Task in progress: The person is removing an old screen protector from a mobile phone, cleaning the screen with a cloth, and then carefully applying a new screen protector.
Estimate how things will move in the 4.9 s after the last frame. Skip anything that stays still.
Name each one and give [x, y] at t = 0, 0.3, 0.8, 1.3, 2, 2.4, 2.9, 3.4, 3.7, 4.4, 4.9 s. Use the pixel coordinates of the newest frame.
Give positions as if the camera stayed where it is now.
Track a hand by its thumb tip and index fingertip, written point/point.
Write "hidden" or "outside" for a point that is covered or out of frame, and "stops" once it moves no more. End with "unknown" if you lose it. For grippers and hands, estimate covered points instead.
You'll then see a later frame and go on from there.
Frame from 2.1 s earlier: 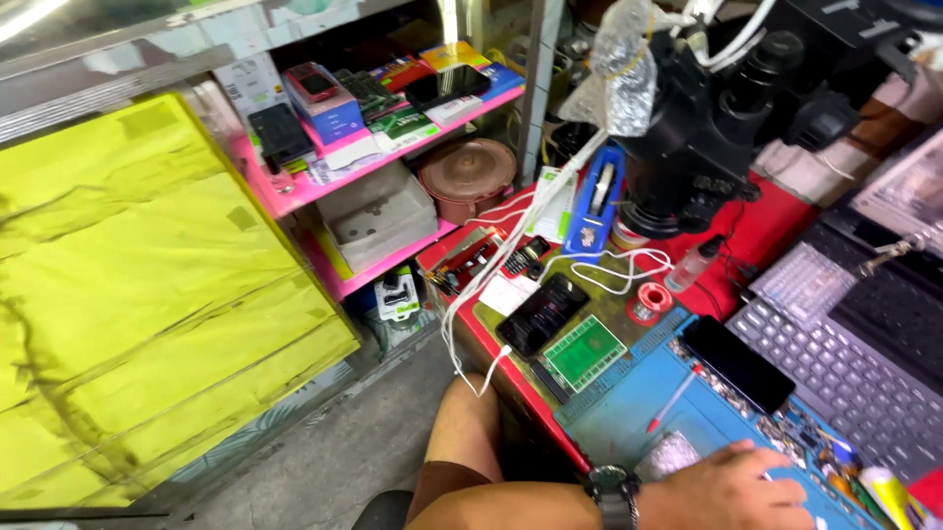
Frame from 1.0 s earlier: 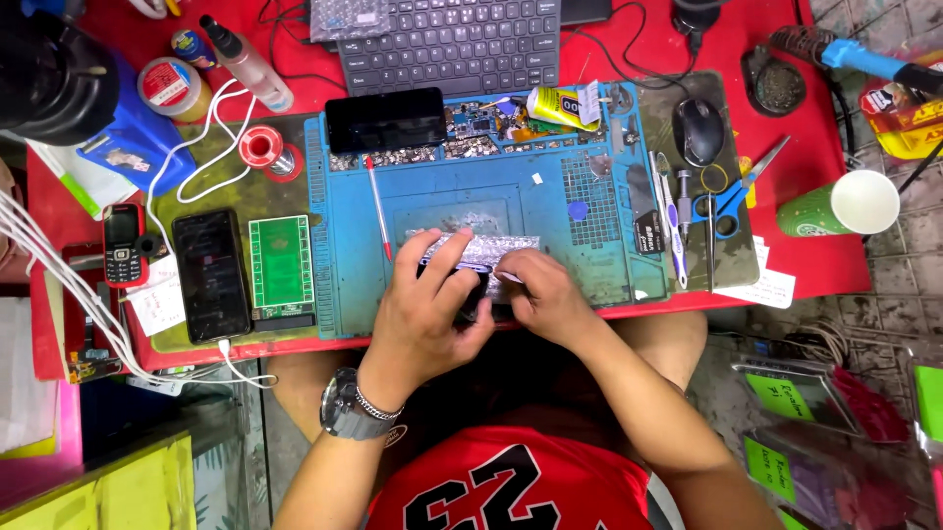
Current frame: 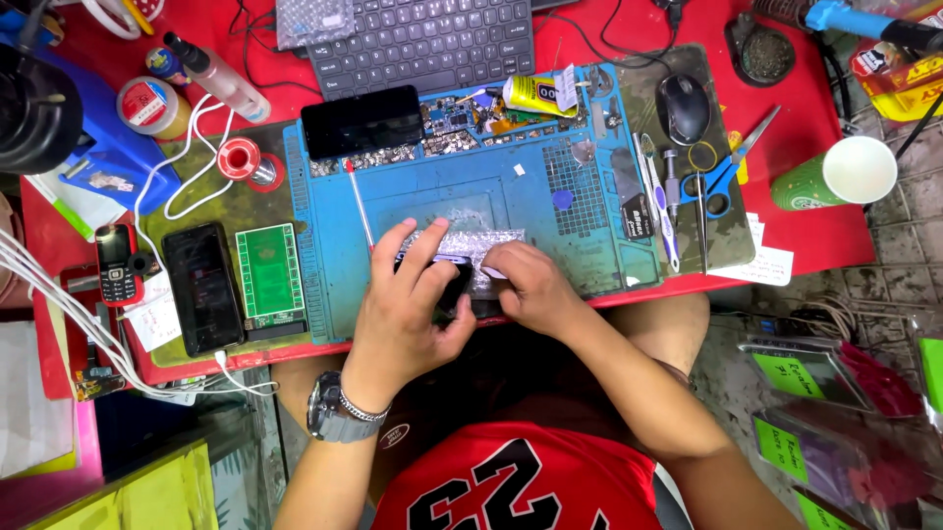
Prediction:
dark smartphone: [448, 283] [450, 282] [454, 269] [443, 232] [449, 259] [441, 259] [435, 283] [448, 287] [451, 286] [452, 281] [451, 275]
small white cloth: [491, 272] [491, 275] [490, 265] [483, 244] [484, 269] [476, 273] [463, 277] [511, 318] [483, 306] [486, 293] [484, 286]
left hand: [461, 293]/[455, 273] [463, 294]/[456, 272] [469, 283]/[455, 267] [420, 212]/[451, 206] [478, 260]/[444, 261] [428, 268]/[439, 248] [425, 307]/[435, 277] [478, 321]/[438, 299] [472, 323]/[445, 286] [473, 320]/[446, 281] [471, 314]/[445, 274]
right hand: [497, 271]/[480, 267] [499, 276]/[478, 269] [503, 269]/[482, 266] [484, 243]/[480, 248] [488, 269]/[484, 268] [501, 274]/[491, 271] [476, 267]/[464, 264] [496, 311]/[496, 306] [484, 299]/[482, 295] [494, 299]/[484, 290] [495, 298]/[485, 289]

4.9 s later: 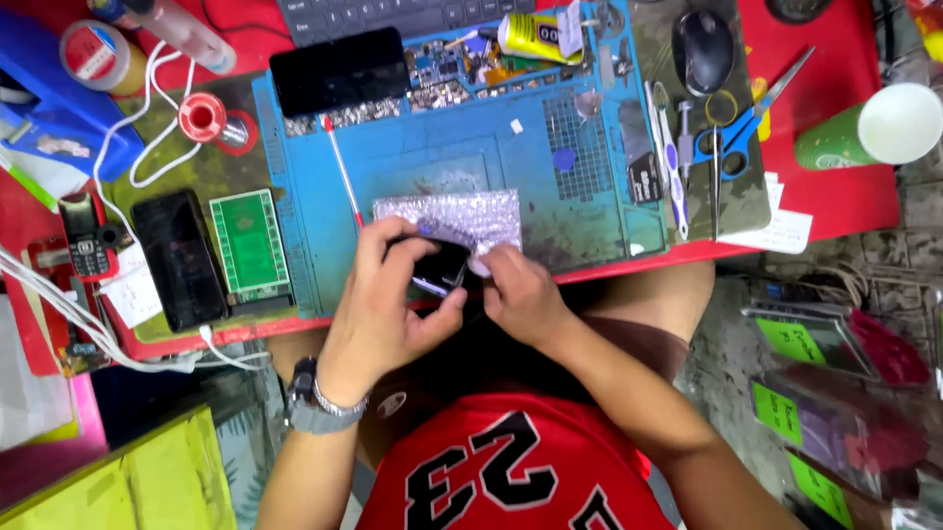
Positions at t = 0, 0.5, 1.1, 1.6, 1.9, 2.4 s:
dark smartphone: [439, 259] [441, 259] [428, 272] [412, 279] stops
small white cloth: [477, 266] [485, 276] [473, 284] [459, 274] stops
left hand: [461, 301]/[432, 259] [458, 302]/[431, 259] [451, 318]/[414, 299] [434, 302]/[399, 275] [444, 310]/[410, 276] [443, 314]/[412, 277]
right hand: [490, 279]/[479, 270] [489, 282]/[480, 279] [486, 282]/[471, 267] [466, 273]/[453, 263] [471, 281]/[471, 275] [469, 282]/[462, 269]

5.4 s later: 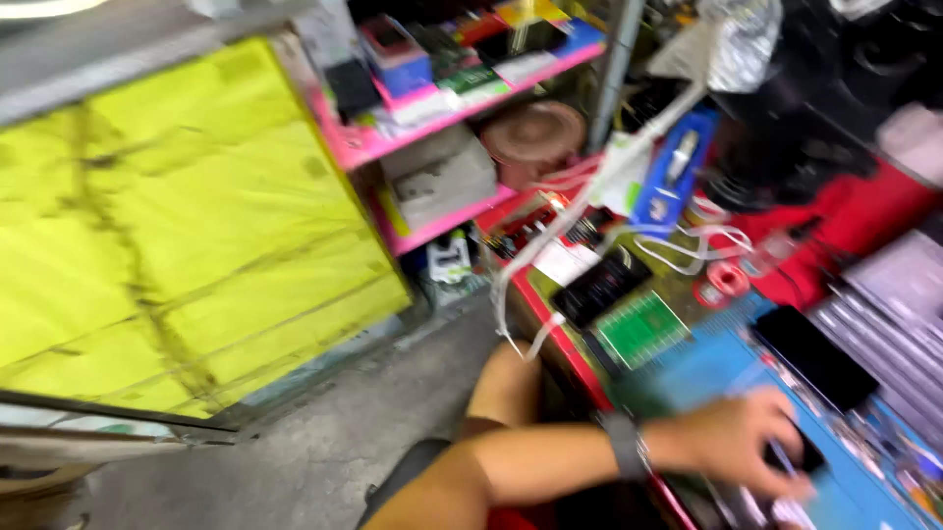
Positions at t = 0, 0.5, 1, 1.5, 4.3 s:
dark smartphone: [788, 452] [744, 452] [760, 477] [754, 475] hidden
left hand: [797, 482]/[792, 458] [737, 410]/[718, 416] [771, 479]/[738, 448] [772, 484]/[729, 450] [773, 478]/[742, 417]
right hand: [773, 528]/[777, 528] outside outside outside [841, 505]/[904, 463]

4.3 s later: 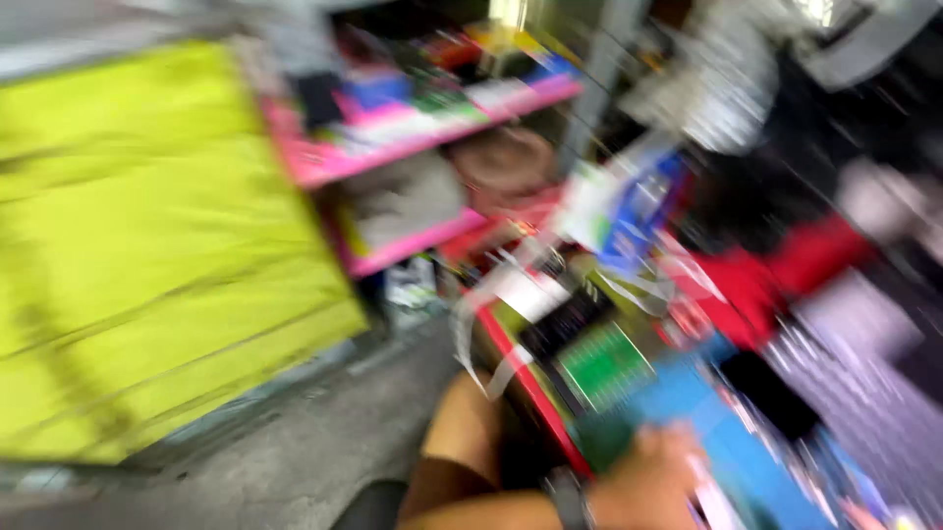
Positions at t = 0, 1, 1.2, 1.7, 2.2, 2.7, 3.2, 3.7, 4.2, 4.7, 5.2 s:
dark smartphone: hidden outside outside outside [709, 528] outside outside outside stops
clear spray bottle with black top: hidden hidden hidden hidden hidden [757, 296] [730, 316] stops
left hand: outside/[695, 475] outside/[696, 507] outside/[695, 507] outside/[691, 510] outside/[693, 509] outside/[689, 512] outside/[691, 508] outside/[694, 521] stops
right hand: outside/[836, 516] outside outside outside outside [751, 297]/[781, 268] [830, 523]/[833, 472] outside outside outside outside

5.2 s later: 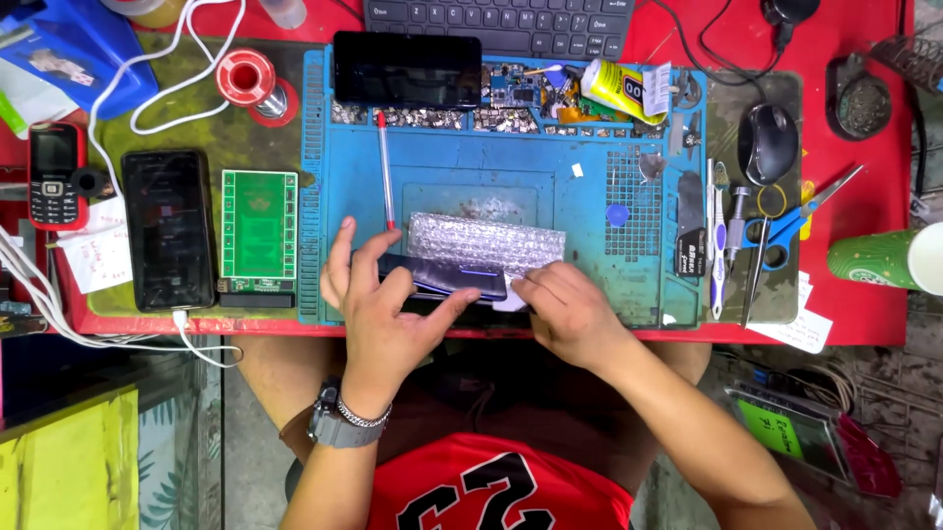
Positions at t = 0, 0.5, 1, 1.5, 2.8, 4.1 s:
small white cloth: [510, 297] [511, 290] [511, 303] [493, 327] [456, 315] [441, 302]
left hand: [475, 289]/[410, 302] [475, 289]/[410, 300] [450, 284]/[412, 293] [453, 278]/[413, 297] [434, 295]/[409, 312] [434, 280]/[407, 304]
right hand: [530, 291]/[510, 288] [529, 287]/[511, 285] [536, 304]/[518, 289] [519, 317]/[507, 325] [487, 316]/[485, 331] [480, 310]/[491, 333]

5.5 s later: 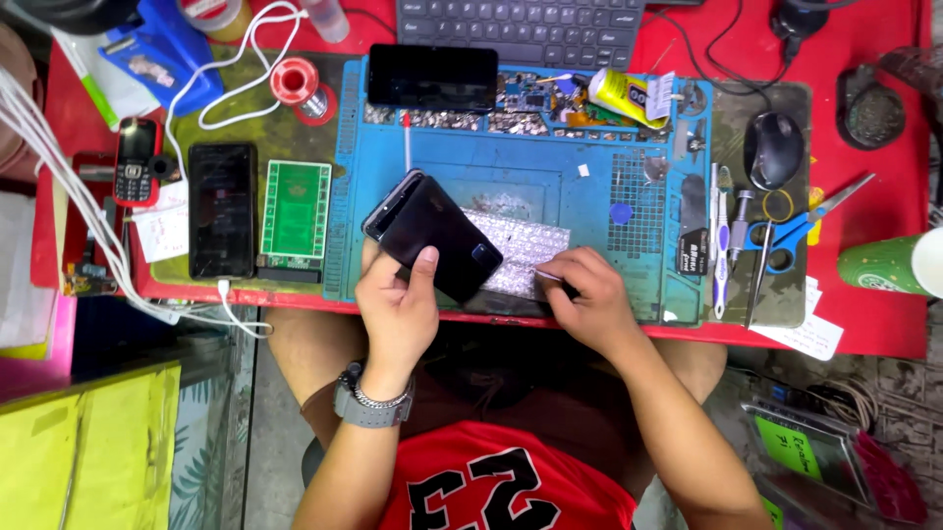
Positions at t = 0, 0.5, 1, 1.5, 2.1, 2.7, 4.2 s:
dark smartphone: [433, 236] [487, 270] [461, 275] [467, 276] [467, 280] [468, 275] [472, 287]
small white cloth: [545, 275] [535, 272] [523, 269] [515, 281] [518, 285] [515, 272] hidden
bubble wrap sheet: [513, 255] [478, 232] [496, 243] stops
left hand: [428, 244]/[428, 242] [481, 276]/[489, 259] [472, 297]/[472, 249] [478, 305]/[470, 279] [476, 309]/[471, 279] [483, 326]/[473, 283] [474, 295]/[468, 253]
right hand: [547, 275]/[538, 271] [526, 244]/[522, 244] [517, 262]/[509, 264] [520, 271]/[504, 269] [521, 273]/[509, 271] [525, 280]/[511, 273] [521, 284]/[510, 277]

